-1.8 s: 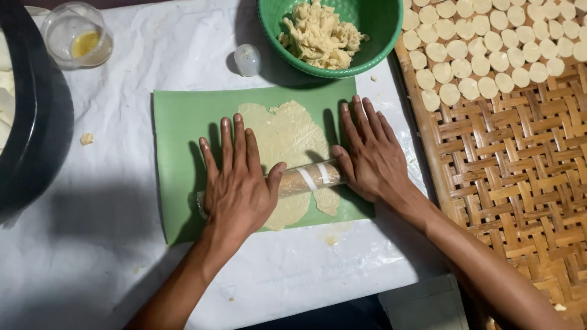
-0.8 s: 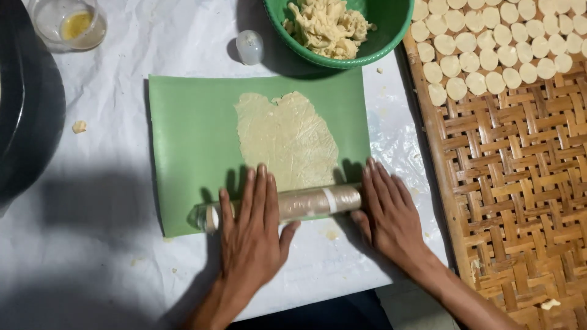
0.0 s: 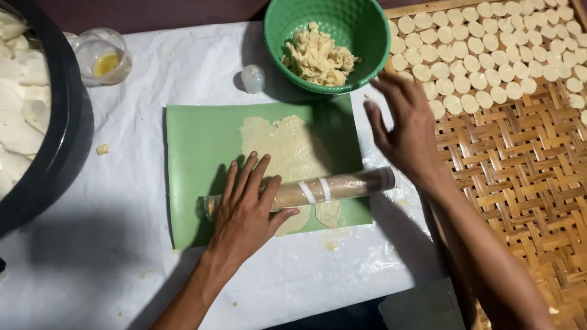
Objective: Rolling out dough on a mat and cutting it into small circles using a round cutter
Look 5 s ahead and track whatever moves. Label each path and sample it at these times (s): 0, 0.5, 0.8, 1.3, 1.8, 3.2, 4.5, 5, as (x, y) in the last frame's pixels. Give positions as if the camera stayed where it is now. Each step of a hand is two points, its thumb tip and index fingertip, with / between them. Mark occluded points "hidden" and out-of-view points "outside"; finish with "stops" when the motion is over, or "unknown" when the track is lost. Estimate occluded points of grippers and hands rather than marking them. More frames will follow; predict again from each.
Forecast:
plastic-wrapped rolling pin: (301, 192) (297, 170) (297, 169) (298, 168) (299, 167) (300, 185) (303, 200) (310, 217)
left hand: (296, 209)/(277, 180) (291, 172)/(268, 146) (292, 170)/(269, 147) (290, 167)/(271, 146) (290, 166)/(271, 145) (284, 200)/(278, 168) (282, 195)/(259, 156) (288, 237)/(273, 212)
right hand: (369, 102)/(372, 82) (343, 62)/(341, 57) (338, 59)/(340, 54) (349, 44)/(351, 36) (349, 52)/(350, 47) (327, 224)/(314, 199) (342, 180)/(356, 136) (369, 146)/(373, 128)

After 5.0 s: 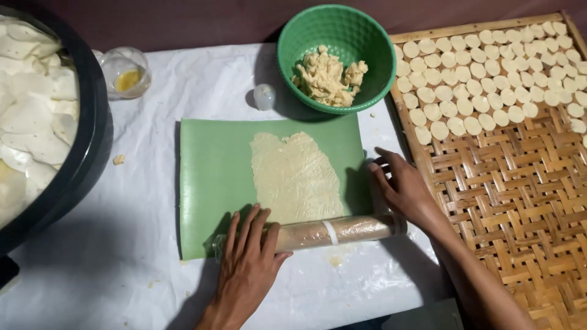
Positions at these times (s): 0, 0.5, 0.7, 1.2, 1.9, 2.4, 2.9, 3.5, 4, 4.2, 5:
plastic-wrapped rolling pin: (312, 235) (271, 222) (267, 186) (274, 165) (282, 168) (282, 168) (282, 168) (285, 157) (273, 159) (279, 160) (292, 162)
green mat: (275, 183) (257, 198) (254, 203) stops
flattened dough sheet: (296, 188) (277, 212) (277, 218) stops
lump of dough: (355, 73) (355, 73) (355, 73) (349, 75) (348, 68) (356, 75) (344, 59) (356, 86) stops
small piece of dough: hidden hidden hidden hidden hidden (382, 73) (400, 66) (369, 138) (310, 173) (311, 174) (315, 176)
left hand: (290, 254)/(276, 229) (245, 236)/(239, 206) (244, 204)/(234, 178) (261, 183)/(242, 165) (355, 96)/(341, 48) (361, 87)/(367, 65) (347, 66)/(345, 51) (287, 166)/(285, 150) (264, 176)/(251, 158) (274, 175)/(262, 158) (278, 174)/(276, 161)
right hand: (372, 166)/(375, 148) (349, 209)/(361, 226) (383, 158)/(390, 177) (358, 71)/(356, 61) (348, 72)/(349, 53) (376, 73)/(368, 73) (401, 67)/(393, 68) (366, 156)/(364, 133) (327, 177)/(323, 170) (328, 180)/(326, 175) (350, 128)/(361, 144)

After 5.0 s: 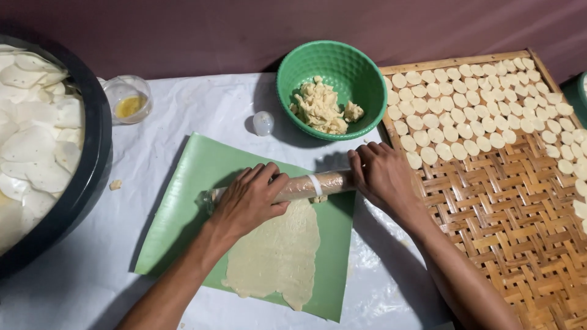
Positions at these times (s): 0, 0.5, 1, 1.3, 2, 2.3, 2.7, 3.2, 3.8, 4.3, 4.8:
plastic-wrapped rolling pin: (297, 188) (298, 192) (298, 196) (303, 201) (304, 192) (301, 179) (307, 199) (307, 205) (307, 189) (303, 186) (309, 190)
left hand: (282, 199)/(280, 186) (289, 196)/(280, 191) (285, 179)/(275, 150) (291, 197)/(279, 160) (298, 180)/(271, 147) (298, 162)/(265, 128) (308, 202)/(276, 174) (299, 192)/(266, 154) (282, 142)/(250, 119) (305, 203)/(301, 176) (301, 187)/(286, 193)
right hand: (352, 154)/(362, 169) (351, 176)/(355, 171) (347, 175)/(356, 147) (352, 185)/(359, 152) (348, 168)/(367, 142) (345, 157)/(364, 126) (353, 178)/(378, 157) (341, 178)/(361, 145) (347, 139)/(363, 118) (357, 139)/(360, 125) (370, 145)/(372, 140)

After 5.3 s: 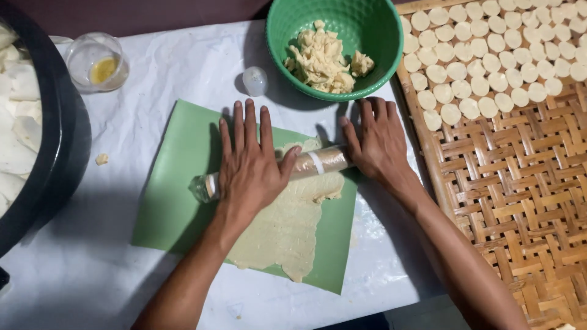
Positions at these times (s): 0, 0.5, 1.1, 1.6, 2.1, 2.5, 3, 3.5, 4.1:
plastic-wrapped rolling pin: (297, 168) (305, 188) (307, 211) (312, 218) (308, 208) (315, 236) (305, 232) (317, 222) (295, 182)
left hand: (301, 149)/(265, 111) (295, 165)/(266, 129) (304, 202)/(273, 161) (309, 218)/(276, 180) (304, 192)/(273, 154) (319, 260)/(291, 220) (292, 217)/(254, 180) (298, 249)/(273, 224) (266, 167)/(232, 137)
right hand: (341, 121)/(358, 103) (355, 159)/(376, 130) (350, 190)/(372, 151) (360, 209)/(377, 172) (339, 160)/(363, 121) (350, 226)/(370, 184) (339, 204)/(357, 160) (339, 176)/(348, 140) (292, 150)/(293, 115)

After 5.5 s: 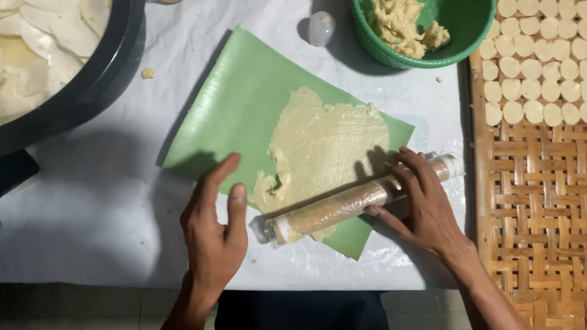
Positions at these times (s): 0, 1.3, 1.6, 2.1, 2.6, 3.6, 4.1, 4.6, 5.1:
plastic-wrapped rolling pin: (365, 198) (356, 182) (357, 182) (358, 182) (313, 201) (288, 183) (311, 158) (227, 121) (225, 122)
left hand: (237, 189)/(235, 160) (296, 212)/(294, 205) (263, 178)/(251, 161) (259, 175)/(272, 170) (227, 200)/(223, 167) (297, 224)/(248, 170) (194, 169)/(139, 135) (228, 93)/(232, 104) (224, 94)/(228, 109)
right hand: (371, 213)/(388, 164) (362, 180)/(356, 166) (365, 180)/(357, 167) (367, 197)/(357, 167) (312, 221)/(307, 184) (290, 201)/(298, 143) (324, 183)/(328, 153) (236, 28)/(233, 26) (182, 5)/outside

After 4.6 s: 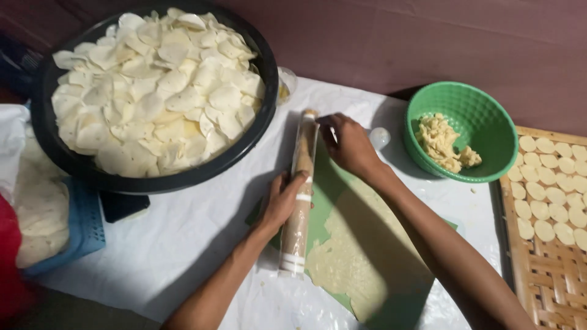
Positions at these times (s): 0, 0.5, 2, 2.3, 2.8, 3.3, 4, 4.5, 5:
plastic-wrapped rolling pin: (300, 192) (298, 192) (302, 195) (321, 181) (330, 179) (339, 137) (345, 228) (344, 211) (344, 255)
left hand: (309, 172)/(304, 179) (304, 172)/(300, 183) (309, 180)/(313, 186) (327, 210)/(323, 210) (336, 206)/(329, 223) (328, 119)/(326, 127) (330, 249)/(323, 215) (345, 189)/(329, 157) (338, 286)/(334, 246)
right hand: (322, 130)/(320, 128) (276, 105)/(278, 91) (294, 143)/(296, 153) (338, 99)/(338, 107) (341, 104)/(340, 106) (309, 195)/(312, 200) (422, 235)/(427, 242) (380, 181)/(389, 157) (388, 277)/(398, 241)

